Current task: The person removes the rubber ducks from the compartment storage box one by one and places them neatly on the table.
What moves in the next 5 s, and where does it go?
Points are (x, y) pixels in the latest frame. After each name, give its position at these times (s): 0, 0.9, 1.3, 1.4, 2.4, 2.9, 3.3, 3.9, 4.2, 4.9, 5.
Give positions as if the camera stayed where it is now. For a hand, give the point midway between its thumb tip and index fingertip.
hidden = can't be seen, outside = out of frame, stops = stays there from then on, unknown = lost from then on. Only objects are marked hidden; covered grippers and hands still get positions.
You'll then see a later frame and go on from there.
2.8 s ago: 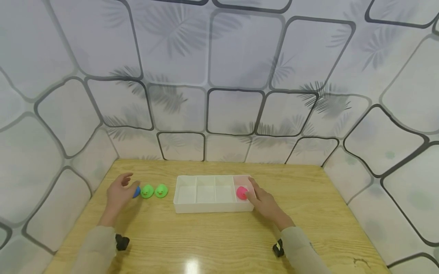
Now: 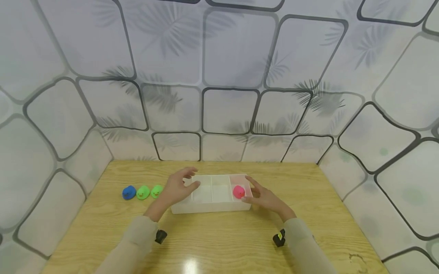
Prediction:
left hand: (199, 176) (217, 178) (225, 178) (226, 178) (238, 182) (242, 187) stops

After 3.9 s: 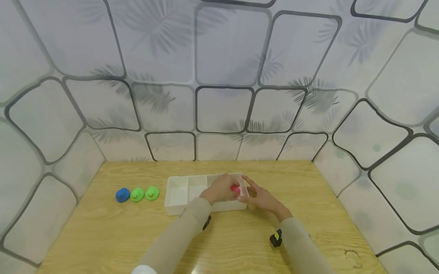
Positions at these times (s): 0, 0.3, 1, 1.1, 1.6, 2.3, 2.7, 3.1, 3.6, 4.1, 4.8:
pink rubber duck: (235, 190) (235, 190) (235, 188) (235, 188) (234, 184) (223, 171) (214, 167) (201, 165) (188, 166) (173, 168) (151, 172)
left hand: (238, 191) (238, 190) (237, 189) (237, 189) (236, 182) (225, 170) (215, 166) (201, 163) (191, 166) (175, 167) (153, 172)

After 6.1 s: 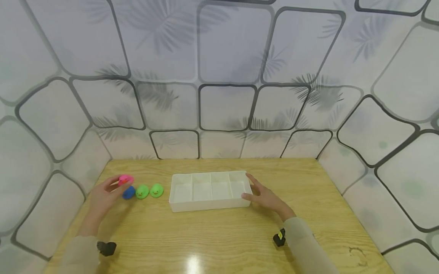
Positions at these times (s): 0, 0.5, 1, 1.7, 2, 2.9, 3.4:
pink rubber duck: (126, 180) (117, 184) (116, 187) (113, 189) (114, 190) stops
left hand: (128, 179) (118, 184) (117, 186) (113, 189) (115, 189) stops

